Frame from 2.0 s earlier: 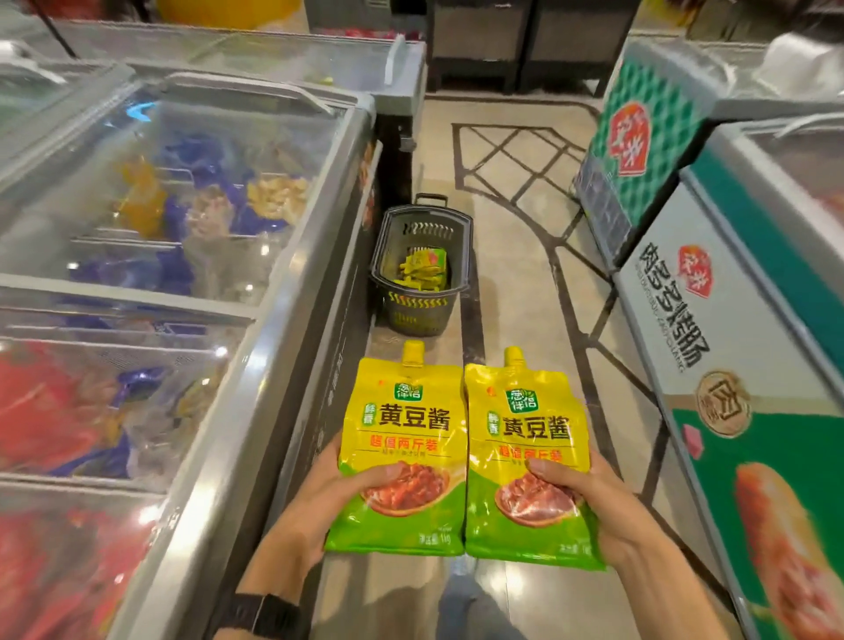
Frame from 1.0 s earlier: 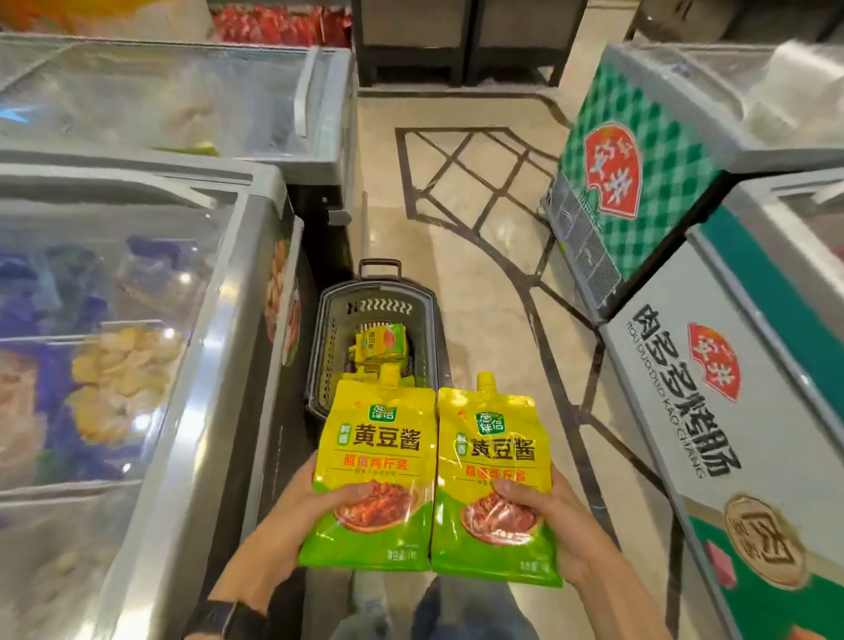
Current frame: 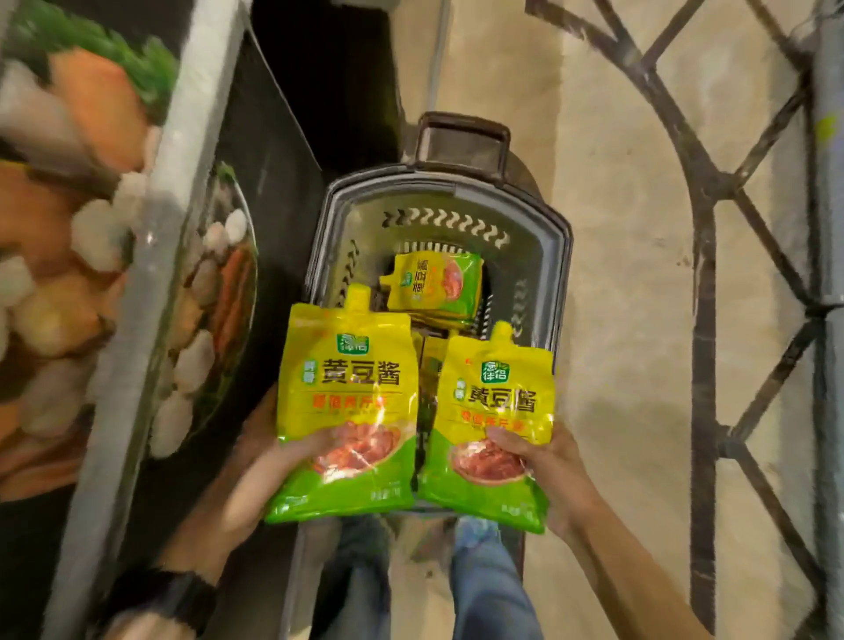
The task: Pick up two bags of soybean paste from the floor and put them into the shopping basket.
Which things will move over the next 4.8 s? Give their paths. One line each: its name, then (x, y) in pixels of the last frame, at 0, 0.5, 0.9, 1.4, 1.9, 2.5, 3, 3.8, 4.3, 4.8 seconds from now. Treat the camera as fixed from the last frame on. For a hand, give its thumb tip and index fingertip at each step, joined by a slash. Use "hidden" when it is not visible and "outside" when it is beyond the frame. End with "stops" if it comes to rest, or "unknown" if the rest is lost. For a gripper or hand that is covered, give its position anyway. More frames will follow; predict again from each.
yellow-green soybean paste pouch: (346, 409) (374, 368) (394, 316) (425, 281) (426, 283) (427, 284) (432, 287) (432, 287) (432, 287) hidden
yellow-green soybean paste pouch: (489, 426) (461, 373) (430, 404) (453, 387) stops
left hand: (351, 451)/(335, 386) (374, 373)/(352, 339) (414, 313)/(403, 304) (460, 278)/(444, 285) (436, 279)/(431, 281) (453, 299)/(461, 273) (405, 383)/(409, 356) (438, 401)/(405, 324) unknown
right hand: (482, 442)/(500, 408) (437, 383)/(454, 368) (428, 383)/(448, 347) (434, 370)/(443, 351) (431, 387)/(442, 355) (432, 391)/(437, 365) (419, 389)/(427, 357) (544, 438)/(567, 337) unknown

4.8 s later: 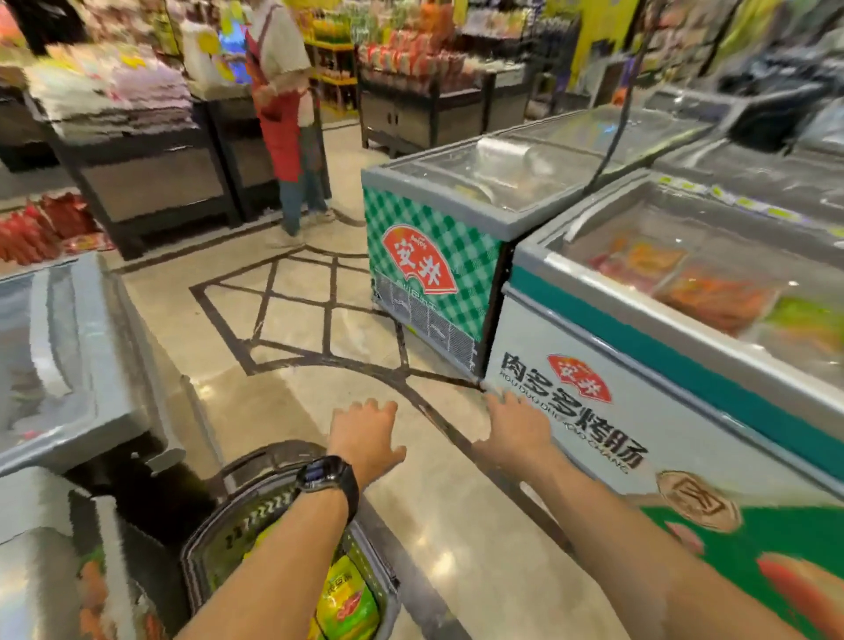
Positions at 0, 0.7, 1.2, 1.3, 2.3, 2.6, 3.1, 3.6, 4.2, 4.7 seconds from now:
left hand: (408, 444)/(392, 406) outside outside outside unknown
right hand: (471, 441)/(482, 397) outside outside unknown

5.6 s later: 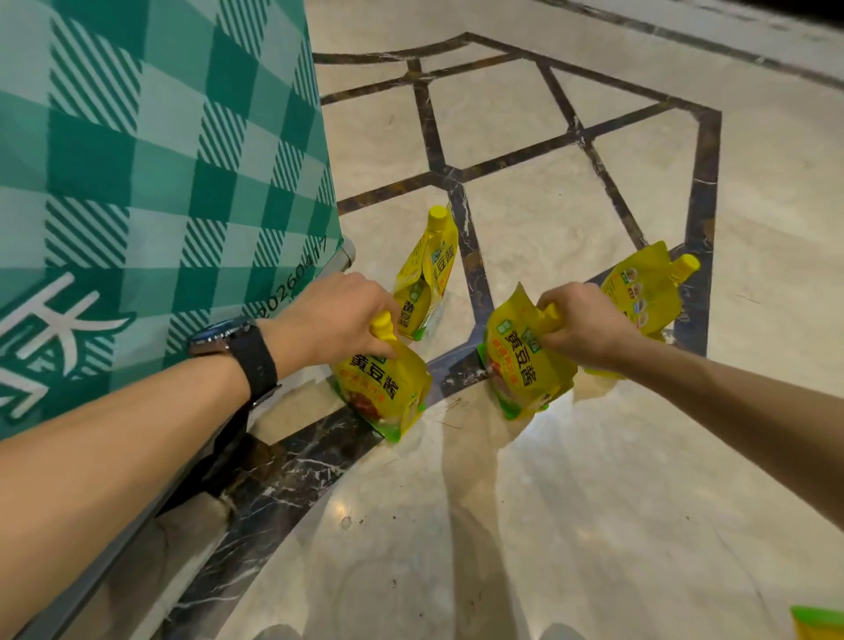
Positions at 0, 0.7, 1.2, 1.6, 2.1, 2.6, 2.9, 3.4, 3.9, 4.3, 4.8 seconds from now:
yellow-green soybean paste pouch: (382, 380) (380, 380) (382, 383) (380, 406) (384, 407) (376, 408) (379, 425) (400, 450) hidden hidden hidden
yellow-green soybean paste pouch: (527, 356) (497, 379) (492, 391) (491, 387) (486, 398) (476, 411) (480, 416) (646, 445) hidden hidden hidden
left hand: (404, 353)/(394, 331) (375, 410)/(366, 352) (379, 409)/(364, 354) (383, 413)/(372, 387) (386, 428)/(371, 387) (385, 425)/(371, 393) (389, 441)/(375, 410) (484, 500)/(392, 402) unknown
right hand: (547, 333)/(539, 328) (494, 354)/(499, 349) (504, 406)/(495, 373) (498, 387)/(488, 366) (489, 385)/(482, 368) (477, 423)/(469, 398) (476, 424)/(472, 402) (760, 484)/(654, 425) unknown

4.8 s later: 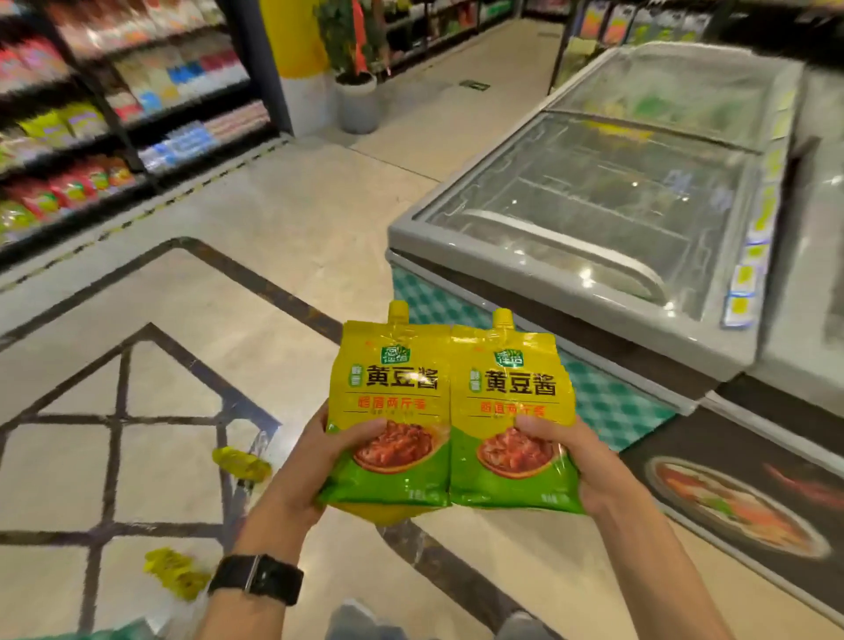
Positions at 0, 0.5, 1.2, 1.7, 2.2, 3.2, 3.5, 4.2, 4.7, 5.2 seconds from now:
yellow-green soybean paste pouch: (390, 413) (684, 439) outside outside outside outside outside outside outside outside
yellow-green soybean paste pouch: (513, 418) outside outside outside outside hidden hidden outside outside outside
left hand: (392, 442)/(381, 402) (811, 489)/(719, 431) outside outside outside unknown
right hand: (518, 438)/(501, 399) outside outside outside unknown

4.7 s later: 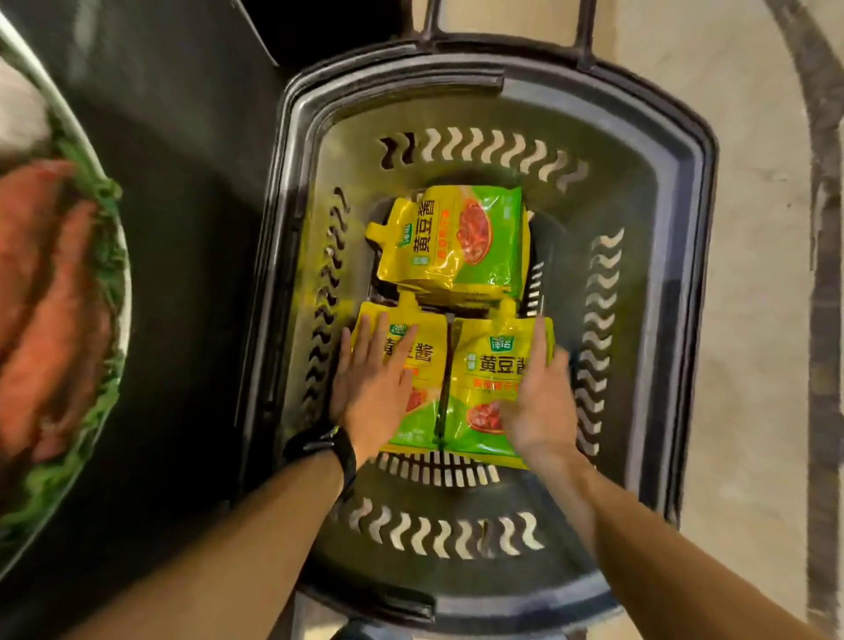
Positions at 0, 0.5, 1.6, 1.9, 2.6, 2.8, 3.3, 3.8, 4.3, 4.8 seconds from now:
left hand: (411, 371)/(410, 324) (433, 373)/(410, 342) (436, 452)/(417, 363) outside/(417, 458) unknown
right hand: (493, 403)/(537, 323) (465, 415)/(478, 363) (516, 439)/(552, 342) outside unknown

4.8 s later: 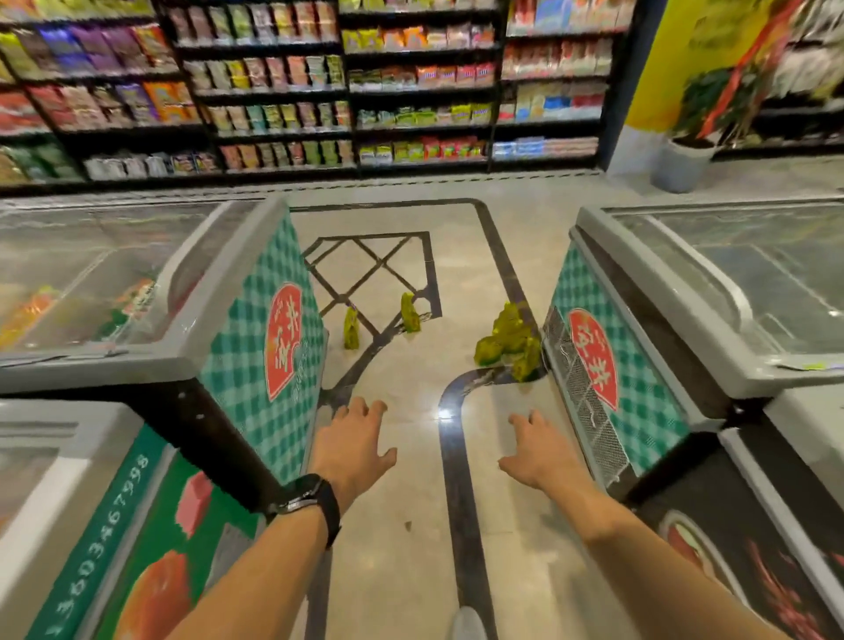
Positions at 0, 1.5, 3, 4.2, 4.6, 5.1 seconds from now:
yellow-green soybean paste pouch: (489, 350) (489, 350) (489, 350) (475, 351) (469, 365) (465, 370)
yellow-green soybean paste pouch: (526, 360) (526, 360) (519, 358) (507, 364) (505, 360) (497, 373)
left hand: (399, 442)/(385, 400) (503, 284)/(500, 276) (470, 335)/(476, 331) (475, 352)/(472, 341) (467, 361)/(470, 353) (464, 369)/(462, 360)
right hand: (497, 458)/(511, 416) (537, 307)/(545, 305) (518, 346)/(516, 341) (506, 354)/(508, 353) (507, 350)/(501, 349) (494, 356)/(496, 355)

